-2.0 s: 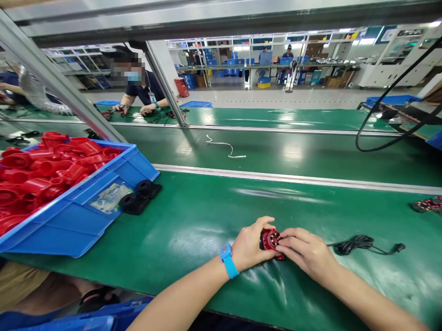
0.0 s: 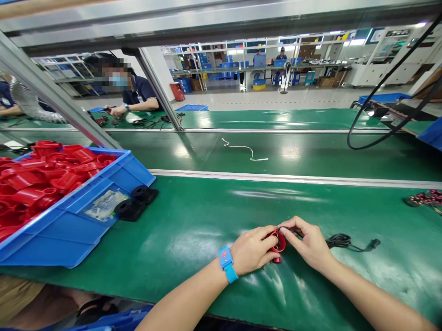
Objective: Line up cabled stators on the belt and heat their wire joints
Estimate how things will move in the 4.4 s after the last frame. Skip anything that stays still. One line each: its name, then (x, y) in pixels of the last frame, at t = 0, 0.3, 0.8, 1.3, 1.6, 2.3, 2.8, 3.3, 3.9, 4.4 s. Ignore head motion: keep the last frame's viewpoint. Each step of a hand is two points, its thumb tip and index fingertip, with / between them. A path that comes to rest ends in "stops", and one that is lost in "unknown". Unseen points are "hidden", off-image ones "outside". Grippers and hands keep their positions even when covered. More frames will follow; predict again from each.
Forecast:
red pump housing with black cable: (278, 243) (275, 244) (280, 246) (281, 241) (281, 241) (284, 245) (280, 245) (279, 243) (306, 199) (382, 184)
left hand: (280, 256)/(278, 245) (280, 255)/(278, 241) (282, 259)/(282, 245) (281, 257)/(276, 231) (282, 258)/(279, 232) (280, 258)/(280, 247) (278, 259)/(278, 253) (278, 259)/(278, 251) (272, 249)/(272, 224) (269, 249)/(273, 231)
right hand: (282, 230)/(280, 230) (283, 238)/(279, 238) (283, 233)/(284, 239) (283, 229)/(283, 233) (282, 231)/(282, 236) (282, 235)/(280, 239) (282, 238)/(279, 241) (283, 238)/(277, 238) (322, 199)/(318, 198) (401, 201)/(403, 197)

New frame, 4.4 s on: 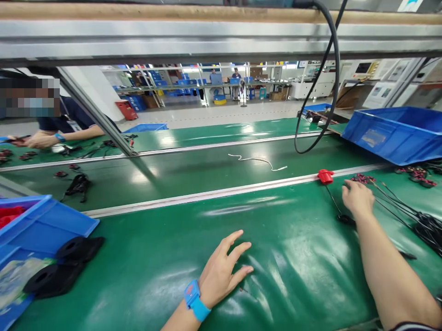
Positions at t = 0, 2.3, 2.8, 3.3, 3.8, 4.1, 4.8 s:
red pump housing: hidden (4, 256) (243, 251) (242, 251) (241, 251) (237, 249) (246, 254)
stator with black cable: hidden (248, 220) (247, 230) (241, 248) (242, 249) (238, 247) (247, 254)
left hand: (249, 266)/(249, 246) (46, 248)/outside (254, 261)/(237, 229) (253, 261)/(239, 235) (252, 257)/(241, 240) (249, 257)/(241, 240) (254, 264)/(249, 250)
right hand: (342, 187)/(342, 183) (253, 226)/(247, 220) (257, 234)/(251, 234) (255, 253)/(248, 250) (244, 262)/(242, 245) (243, 264)/(241, 246) (259, 248)/(260, 245)

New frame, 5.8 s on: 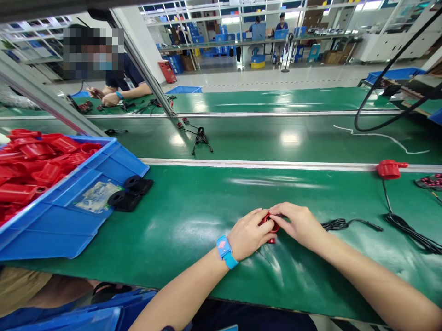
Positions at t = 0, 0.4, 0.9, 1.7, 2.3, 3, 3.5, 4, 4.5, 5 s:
red pump housing: (271, 224) (271, 226) (271, 227) (268, 227) (267, 229) (269, 226) (335, 172) (390, 178) stops
left hand: (278, 236)/(273, 227) (279, 236)/(274, 227) (278, 237)/(272, 230) (276, 240)/(272, 225) (275, 241)/(272, 232) (276, 243)/(272, 218) (273, 237)/(269, 208) (272, 250)/(278, 226) (278, 250)/(280, 230) (278, 246)/(284, 231)
right hand: (274, 218)/(270, 218) (275, 216)/(272, 219) (274, 217)/(271, 221) (272, 216)/(271, 220) (273, 219)/(270, 222) (279, 216)/(276, 217) (347, 182)/(345, 184) (406, 182)/(406, 184) (256, 145)/(266, 140) (264, 140)/(266, 141)

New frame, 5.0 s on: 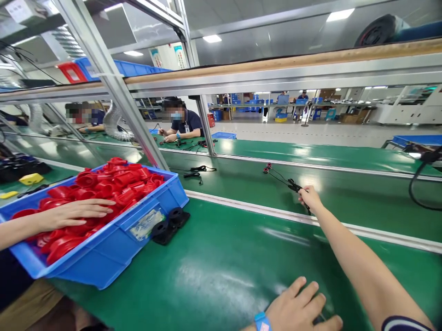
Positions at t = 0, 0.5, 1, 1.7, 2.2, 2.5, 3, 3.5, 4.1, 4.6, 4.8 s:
pink stator with black cable: (266, 171) (292, 193) (315, 206) (311, 211) (285, 251) (278, 250) (303, 276) (307, 279) (312, 282) (311, 288) (314, 291)
pink stator with black cable: (269, 165) (293, 188) (318, 200) (312, 207) (286, 240) (283, 240) (304, 264) (305, 264) stops
left hand: outside/(341, 321) (325, 324)/(326, 277) (309, 210)/(311, 199) (305, 209)/(301, 206) (286, 253)/(281, 241) (285, 262)/(281, 241) (310, 289)/(304, 265) (306, 278)/(301, 265) (313, 293)/(311, 287) (313, 301)/(313, 282) (316, 305)/(314, 283)
right hand: (297, 190)/(300, 191) (346, 235)/(352, 237) (396, 270)/(399, 274) (424, 272)/(424, 274) (416, 281)/(414, 278) (383, 294)/(380, 274) (439, 326)/(435, 316) (423, 319)/(414, 298) (320, 296)/(310, 271) (323, 289)/(322, 293) (326, 286)/(323, 291)

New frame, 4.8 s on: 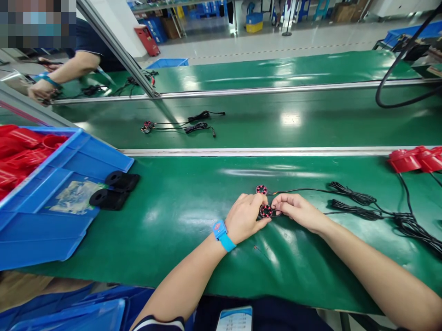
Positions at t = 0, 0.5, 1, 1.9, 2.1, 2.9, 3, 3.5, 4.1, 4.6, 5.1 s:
left hand: (267, 219)/(265, 206) (262, 200)/(254, 186) (264, 199)/(260, 185) (255, 191)/(256, 192) (259, 192)/(256, 194) (266, 214)/(261, 207) (267, 220)/(263, 211) (263, 208)/(264, 209) (265, 218)/(264, 212) (264, 216)/(263, 210) (265, 205)/(258, 204)
right hand: (274, 206)/(272, 210) (286, 194)/(280, 186) (270, 197)/(269, 195) (271, 199)/(269, 185) (265, 204)/(262, 192) (306, 196)/(302, 182) (331, 195)/(330, 185) (355, 186)/(352, 187) (354, 203)/(361, 197) (361, 211)/(363, 203) (328, 178)/(327, 173)

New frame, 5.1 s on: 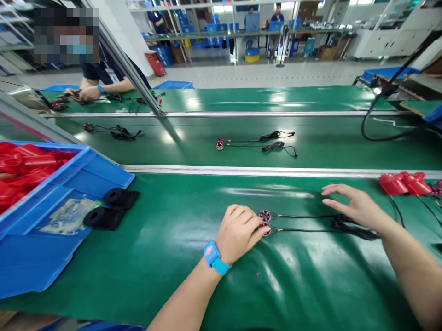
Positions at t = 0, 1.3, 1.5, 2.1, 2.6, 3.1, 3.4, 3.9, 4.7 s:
pink stator with black cable: (220, 146) (245, 153) (264, 176) (271, 200) (268, 199) (270, 206) (269, 204) stops
pink stator with black cable: (220, 142) (247, 152) (266, 176) (269, 191) stops
left hand: (269, 227)/(261, 226) (247, 162)/(246, 156) (263, 189)/(263, 178) (268, 209)/(265, 204) (266, 212)/(265, 198) (268, 221)/(268, 207) (273, 217)/(268, 209) (275, 212)/(271, 209) (270, 213)/(267, 210)
right hand: (327, 200)/(325, 195) (316, 159)/(310, 153) (354, 185)/(344, 178) (282, 204)/(274, 200) (280, 208)/(274, 204) (278, 206)/(275, 205) (282, 207)/(275, 199) (283, 211)/(277, 199) (283, 206)/(281, 200)

